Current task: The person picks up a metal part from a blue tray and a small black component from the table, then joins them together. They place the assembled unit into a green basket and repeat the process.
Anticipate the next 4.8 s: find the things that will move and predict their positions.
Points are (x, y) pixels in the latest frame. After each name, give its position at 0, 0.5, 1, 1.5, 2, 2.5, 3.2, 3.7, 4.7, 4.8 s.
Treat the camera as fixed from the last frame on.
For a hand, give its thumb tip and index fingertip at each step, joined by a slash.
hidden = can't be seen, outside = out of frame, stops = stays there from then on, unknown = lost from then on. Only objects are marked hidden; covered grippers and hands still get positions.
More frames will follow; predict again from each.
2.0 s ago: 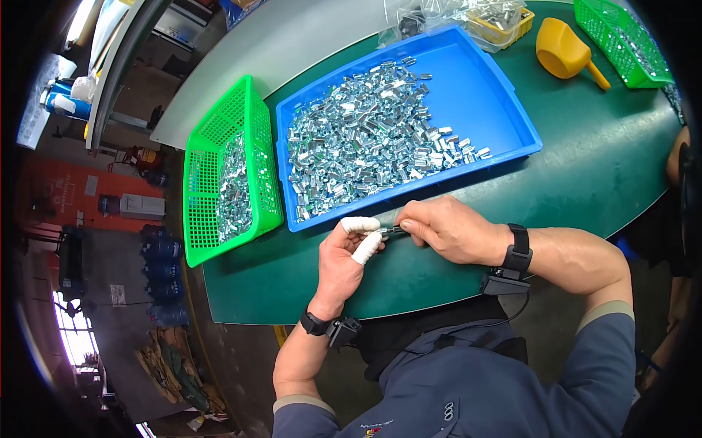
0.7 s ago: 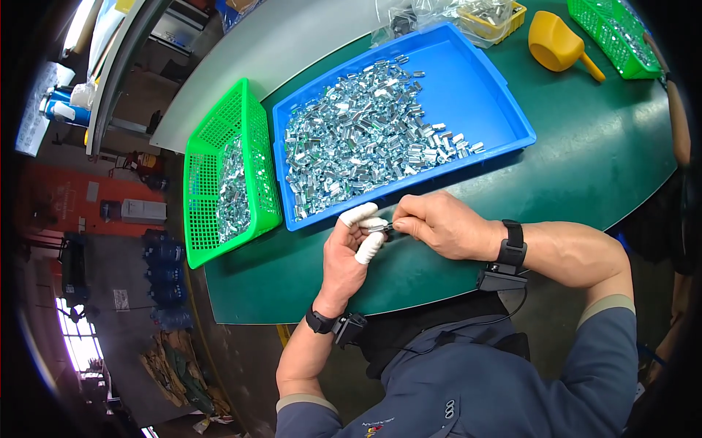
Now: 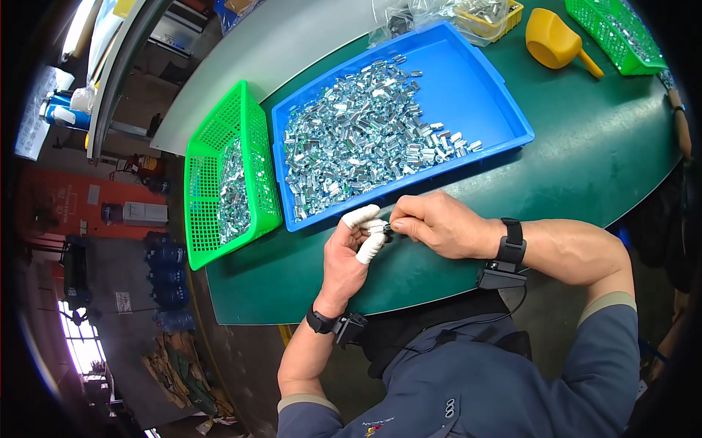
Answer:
thin black threaded rod tool: (391, 228) (391, 226) (399, 222) (393, 232) (394, 228) (407, 226) (404, 226) stops
left hand: (381, 236)/(373, 208) (382, 238)/(376, 212) (380, 234)/(380, 225) (382, 232)/(383, 233) (381, 230)/(384, 232) (382, 231)/(383, 232) (379, 229)/(383, 231) (380, 229)/(383, 231) (298, 222)/(301, 219) (253, 211)/(250, 205)

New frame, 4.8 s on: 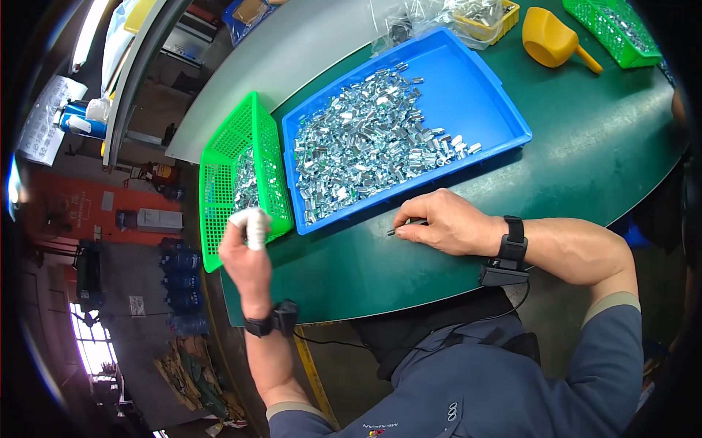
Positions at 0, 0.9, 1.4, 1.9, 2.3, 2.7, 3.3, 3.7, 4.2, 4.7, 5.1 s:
thin black threaded rod tool: (406, 226) (397, 213) (396, 218) (389, 230) hidden hidden hidden hidden hidden hidden (399, 246)
silver hex coupling nut: hidden (361, 218) (380, 224) hidden hidden hidden hidden hidden hidden hidden (387, 251)
left hand: (263, 216)/(260, 211) (359, 220)/(349, 209) (379, 233)/(373, 224) (381, 241)/(378, 232) (383, 249)/(380, 239) (384, 255)/(380, 244) (382, 263)/(381, 242) (380, 264)/(381, 241) (380, 267)/(379, 243) (379, 260)/(381, 239) (393, 261)/(388, 238)
right hand: (403, 235)/(400, 225) (400, 223)/(392, 210) (401, 226)/(397, 217) (392, 235)/(400, 230) (395, 243)/(405, 238) (394, 255)/(407, 249) (389, 252)/(410, 250) (388, 251)/(409, 250) (389, 249)/(409, 250) (387, 245)/(401, 245) (401, 253)/(405, 245)

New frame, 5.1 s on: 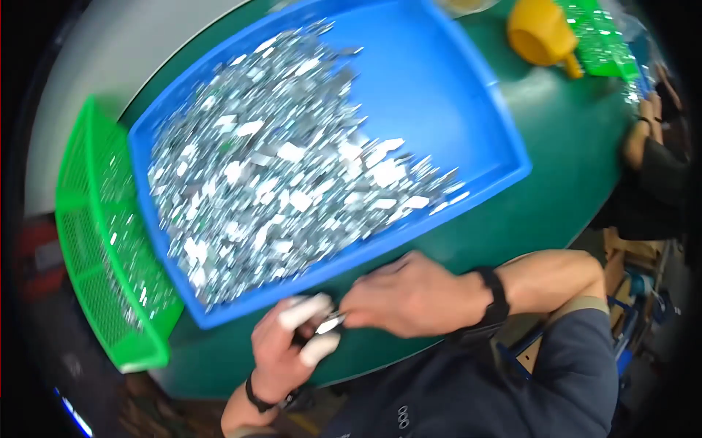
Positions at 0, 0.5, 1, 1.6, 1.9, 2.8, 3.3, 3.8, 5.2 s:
thin black threaded rod tool: (343, 318) (339, 312) (350, 305) (350, 306) (352, 304) (337, 311) (339, 312) (338, 308) (342, 299)
silver hex coupling nut: (328, 325) (325, 317) (324, 316) (325, 314) (324, 313) (327, 313) (327, 309) (326, 306) hidden
left hand: (336, 329)/(323, 306) (337, 322)/(325, 309) (339, 320)/(323, 306) (337, 319)/(324, 308) (336, 319)/(325, 309) (336, 318)/(324, 309) (334, 316)/(322, 308) (332, 313)/(321, 306) (216, 307)/(241, 313)
right hand: (351, 328)/(351, 314) (351, 313)/(349, 302) (354, 320)/(345, 303) (351, 319)/(348, 304) (350, 317)/(350, 303) (350, 320)/(349, 302) (350, 324)/(349, 306) (349, 316)/(343, 302) (341, 313)/(336, 299)

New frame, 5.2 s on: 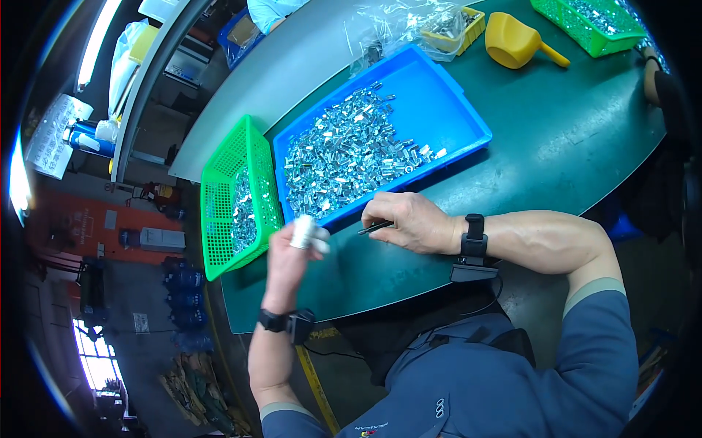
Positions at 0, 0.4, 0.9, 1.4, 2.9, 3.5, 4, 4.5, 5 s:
thin black threaded rod tool: (376, 227) (376, 227) (367, 210) (371, 220) (373, 230) (373, 228) (370, 228) (370, 229) (378, 224)
silver hex coupling nut: hidden hidden (342, 212) (361, 224) (362, 233) stops
left hand: (305, 216)/(319, 232) (301, 197)/(292, 187) (342, 213)/(336, 204) (357, 234)/(350, 227) (365, 238)/(365, 232) (367, 239)/(361, 224) (367, 238)/(358, 216) (369, 239)/(360, 217) (362, 236)/(365, 235)
right hand: (374, 237)/(372, 226) (376, 236)/(375, 227) (375, 216)/(368, 205) (381, 222)/(377, 216) (378, 224)/(382, 223) (375, 222)/(388, 225) (372, 223)/(382, 228) (373, 222)/(381, 227) (375, 229)/(379, 224)

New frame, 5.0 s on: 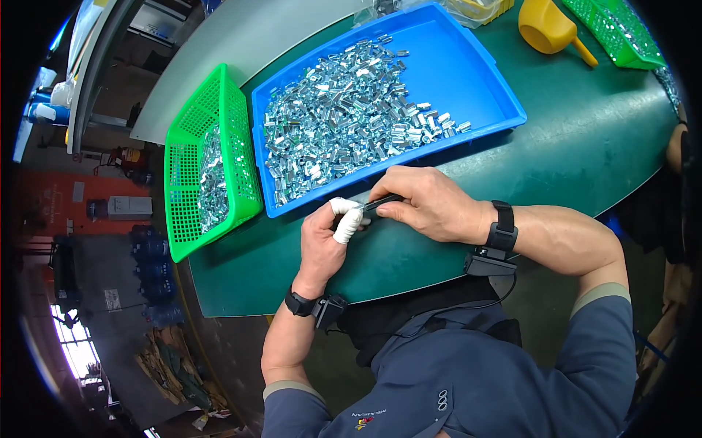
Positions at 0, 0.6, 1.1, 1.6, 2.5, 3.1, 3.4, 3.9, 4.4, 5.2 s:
thin black threaded rod tool: (382, 201) (387, 205) (386, 208) (373, 213) (370, 212) (386, 208) (385, 204) (380, 210) (377, 191) (373, 209)
silver hex coupling nut: hidden hidden hidden hidden hidden hidden hidden hidden (340, 199) (358, 211)
left hand: (359, 213)/(360, 211) (359, 211)/(359, 214) (357, 211)/(359, 218) (357, 211)/(359, 218) (357, 211)/(358, 219) (322, 211)/(327, 214) (209, 187)/(213, 189) (309, 165)/(302, 154) (332, 205)/(327, 196) (351, 216)/(351, 206)
right hand: (379, 207)/(382, 201) (379, 211)/(384, 205) (373, 205)/(377, 199) (382, 219)/(383, 208) (381, 215)/(382, 202) (385, 214)/(380, 202) (386, 211)/(380, 199) (384, 217)/(376, 206) (384, 198)/(373, 186) (381, 209)/(383, 204)

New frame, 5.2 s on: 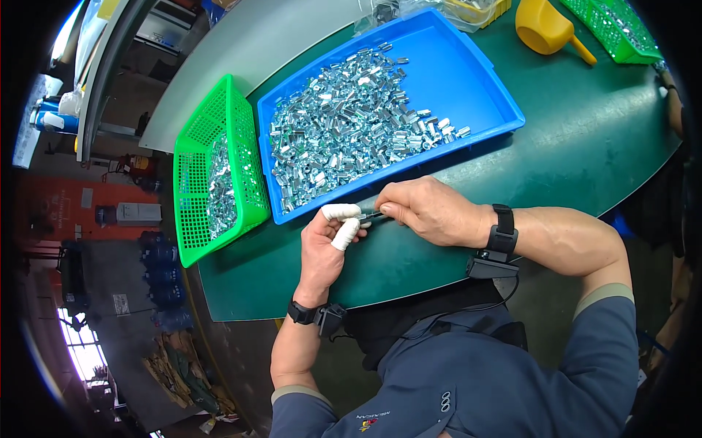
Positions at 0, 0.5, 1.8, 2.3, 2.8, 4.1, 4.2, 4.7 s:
left hand: (355, 221)/(356, 211) (357, 220)/(355, 210) (362, 223)/(358, 211) (368, 226)/(360, 203) (369, 226)/(359, 197) (364, 221)/(366, 221) stops
right hand: (385, 214)/(386, 209) (385, 215)/(388, 209) (382, 215)/(390, 212) (382, 213)/(388, 216) (380, 207)/(384, 214) (381, 221)/(388, 216) (386, 229)/(393, 223) (385, 223)/(388, 216)

